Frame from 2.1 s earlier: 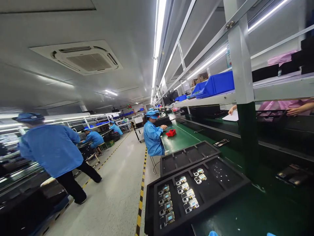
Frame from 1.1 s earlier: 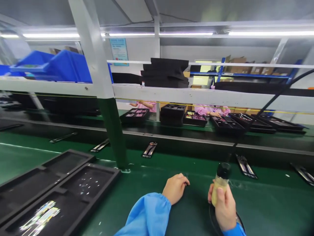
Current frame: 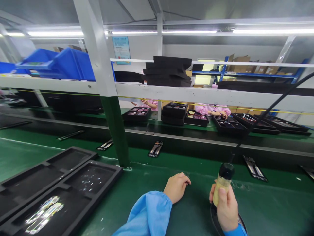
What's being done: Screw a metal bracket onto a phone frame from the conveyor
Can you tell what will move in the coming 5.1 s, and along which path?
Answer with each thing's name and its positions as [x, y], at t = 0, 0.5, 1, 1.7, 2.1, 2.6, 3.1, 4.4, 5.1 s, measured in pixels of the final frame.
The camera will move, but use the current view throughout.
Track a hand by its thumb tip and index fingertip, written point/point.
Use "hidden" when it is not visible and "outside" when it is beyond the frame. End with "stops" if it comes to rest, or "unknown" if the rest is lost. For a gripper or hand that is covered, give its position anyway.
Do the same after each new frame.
black and silver phone frame: [156, 149] [156, 149] [156, 149] [156, 149] [156, 149] [156, 149] [156, 149] [156, 149] [180, 151]

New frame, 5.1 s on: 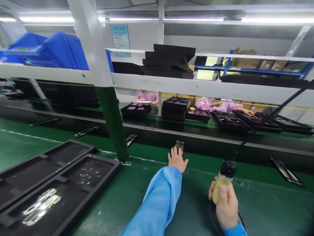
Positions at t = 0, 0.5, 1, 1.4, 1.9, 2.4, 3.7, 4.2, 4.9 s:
black and silver phone frame: [179, 147] [181, 149] [183, 157] [185, 170] [187, 183] [187, 183] [190, 210] stops
metal bracket: [43, 210] [43, 210] [43, 210] [43, 210] [43, 210] [43, 210] [43, 210] [73, 195] [105, 178]
metal bracket: [40, 201] [40, 201] [40, 201] [40, 201] [40, 201] [40, 201] [40, 205] [70, 194] [105, 182]
left hand: [186, 161]/[179, 148] [181, 159]/[183, 148] [184, 166]/[188, 155] [186, 186]/[189, 175] [190, 204]/[194, 193] [190, 205]/[194, 194] [83, 190]/[78, 183] unknown

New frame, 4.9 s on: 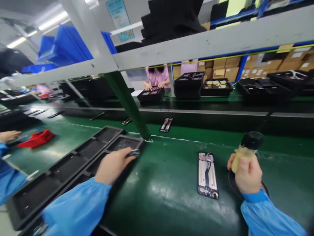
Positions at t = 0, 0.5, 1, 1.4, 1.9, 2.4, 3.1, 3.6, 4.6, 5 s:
corded electric screwdriver: [245, 153] [244, 154] [244, 154] [244, 156] [244, 156] [244, 156] [243, 155] [242, 157] [240, 160] [240, 162]
metal bracket: [133, 152] [184, 160] [183, 157] [208, 155] [208, 160] [208, 160] [209, 159] [208, 160] [211, 175] [212, 182]
metal bracket: [133, 154] [185, 169] stops
left hand: [132, 160]/[133, 158] [182, 170]/[184, 159] [181, 159]/[184, 153] [206, 153]/[208, 154] [207, 156]/[209, 156] [206, 155]/[208, 156] [206, 163]/[207, 159] [207, 164]/[207, 160] unknown

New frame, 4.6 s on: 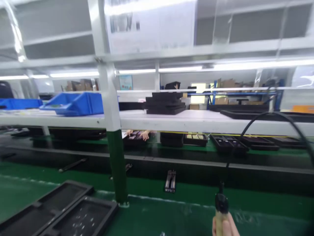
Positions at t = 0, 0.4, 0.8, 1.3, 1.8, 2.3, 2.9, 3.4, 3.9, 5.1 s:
corded electric screwdriver: [225, 223] [224, 225] [239, 223] [227, 230] [224, 231] [239, 225] [228, 233] outside [243, 228] outside

